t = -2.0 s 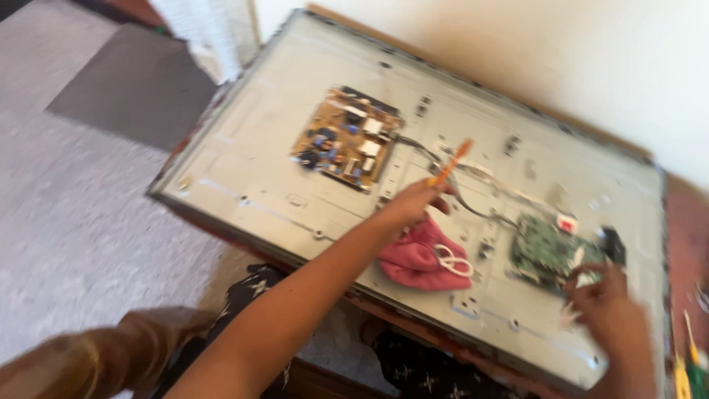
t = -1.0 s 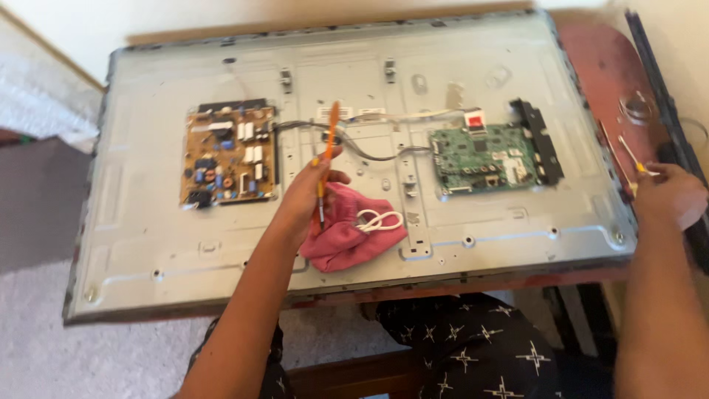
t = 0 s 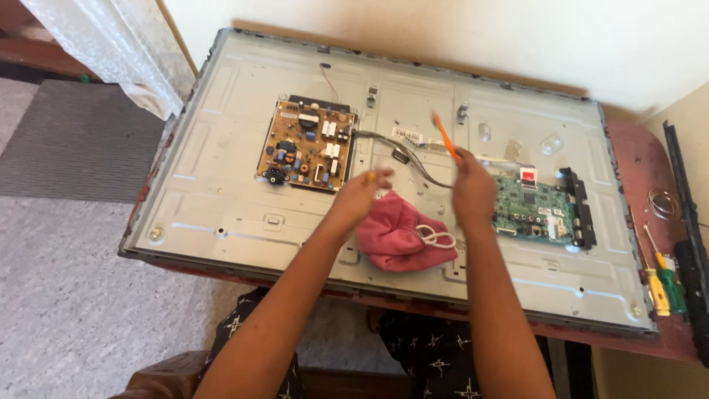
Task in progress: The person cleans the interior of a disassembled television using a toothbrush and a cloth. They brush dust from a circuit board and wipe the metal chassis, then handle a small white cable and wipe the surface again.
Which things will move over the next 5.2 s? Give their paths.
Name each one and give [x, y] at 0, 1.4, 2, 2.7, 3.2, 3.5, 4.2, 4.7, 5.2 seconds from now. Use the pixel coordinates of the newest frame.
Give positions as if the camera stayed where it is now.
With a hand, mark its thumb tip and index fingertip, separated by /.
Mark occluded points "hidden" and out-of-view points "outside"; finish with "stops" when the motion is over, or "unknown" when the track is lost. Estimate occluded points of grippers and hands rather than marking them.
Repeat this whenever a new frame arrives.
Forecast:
orange toothbrush: [449, 142] [396, 86] [479, 112] [539, 150] [499, 141] [538, 151] [548, 150] [533, 133] [541, 148]
small yellow screwdriver: [371, 176] [392, 222] [388, 219] [387, 216] [389, 218] [388, 217] [388, 217] [389, 217] [394, 217]
left hand: [385, 179]/[393, 170] [383, 223]/[388, 223] [378, 229]/[384, 222] [377, 224]/[385, 219] [382, 226]/[389, 220] [382, 224]/[389, 219] [381, 223]/[389, 220] [387, 221]/[390, 219] [390, 226]/[393, 219]
right hand: [462, 158]/[459, 149] [414, 100]/[412, 90] [495, 128]/[493, 120] [539, 164]/[542, 156] [513, 161]/[512, 151] [540, 167]/[543, 160] [551, 161]/[556, 177] [545, 162]/[540, 141] [551, 167]/[547, 154]

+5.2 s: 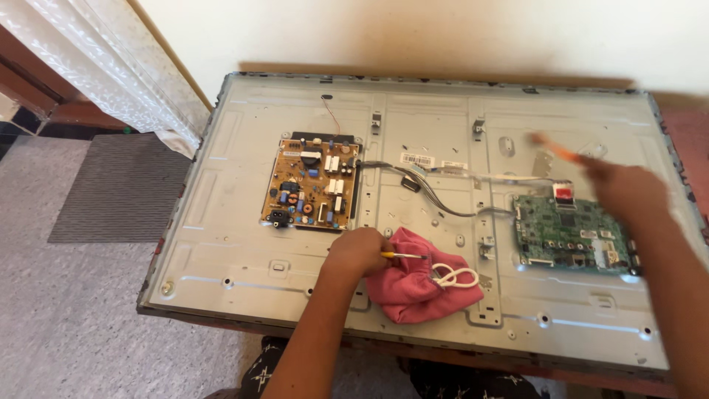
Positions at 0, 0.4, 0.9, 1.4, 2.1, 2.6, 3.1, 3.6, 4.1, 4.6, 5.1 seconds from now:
orange toothbrush: [566, 154] [576, 160] [649, 170] outside outside stops
small yellow screwdriver: [391, 255] [390, 253] [388, 252] [385, 248] [380, 217] [401, 174] outside outside outside stops
pink cloth with white drawstring: [421, 279] [421, 279] [421, 279] [421, 279] [421, 279] [421, 279] [421, 279] [421, 279] [421, 279] [399, 249] [349, 223]
left hand: [387, 266]/[391, 257] [389, 264]/[393, 258] [385, 261]/[390, 256] [385, 260]/[388, 251] [378, 198]/[395, 199] [377, 196]/[369, 167] [398, 235]/[392, 215] [385, 232]/[375, 215] [379, 233]/[367, 231] [367, 236]/[358, 225] [315, 193]/[351, 191]
right hand: [582, 175]/[576, 160] [598, 188]/[590, 169] [663, 190]/[663, 180] outside [605, 229]/[614, 193] [418, 197]/[411, 179] outside outside [455, 244]/[466, 228] [375, 253]/[378, 225] [372, 230]/[359, 204]

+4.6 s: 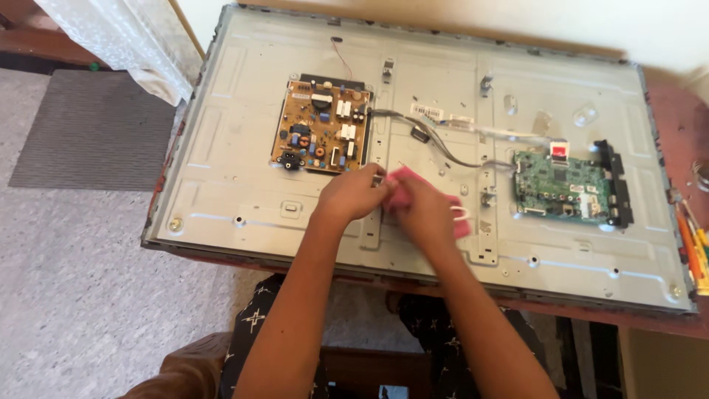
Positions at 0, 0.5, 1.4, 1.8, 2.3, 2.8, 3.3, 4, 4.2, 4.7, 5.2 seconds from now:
pink cloth with white drawstring: [421, 199] [384, 168] [388, 160] [372, 192] [431, 188] [461, 212] [440, 252] [399, 250] [408, 244] [551, 241] [448, 203]
left hand: [393, 185]/[380, 176] [357, 134]/[384, 139] [359, 131]/[379, 121] [360, 144]/[355, 130] [373, 249]/[374, 184] [346, 249]/[369, 182] [340, 244]/[365, 185] [386, 255]/[414, 198] [370, 257]/[403, 202] [378, 255]/[409, 201] [407, 239]/[421, 177]
right hand: [397, 203]/[401, 177] [405, 176]/[391, 153] [418, 161]/[396, 137] [380, 214]/[369, 184] [427, 196]/[432, 180] [446, 220]/[451, 209] [433, 265]/[434, 259] [408, 263]/[391, 247] [429, 262]/[403, 255] [547, 257]/[543, 250] [447, 218]/[441, 203]

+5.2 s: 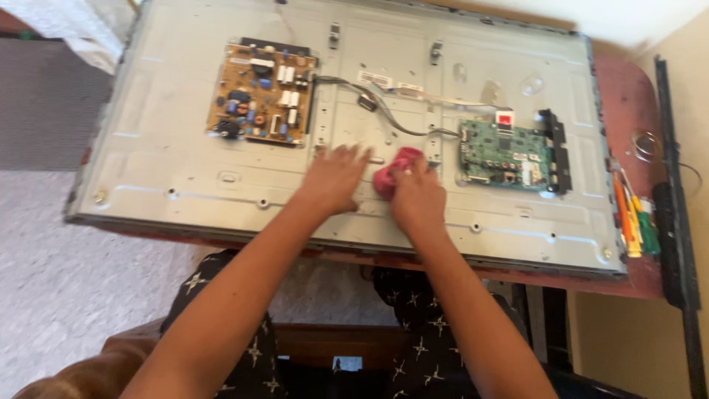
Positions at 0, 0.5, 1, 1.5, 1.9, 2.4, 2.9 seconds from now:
pink cloth with white drawstring: [397, 174] [367, 198] [359, 197] [233, 176] [245, 173] [72, 118] [190, 67]
left hand: [357, 211]/[369, 147] [389, 210]/[367, 165] [387, 227]/[396, 212] [247, 204]/[252, 182] [274, 198]/[272, 182] [95, 140]/[92, 128] [213, 79]/[202, 61]
right hand: [397, 190]/[391, 174] [371, 174]/[384, 150] [371, 162]/[390, 118] [348, 157]/[357, 113] [323, 155]/[327, 110] [326, 148]/[328, 103] [305, 185]/[302, 136]

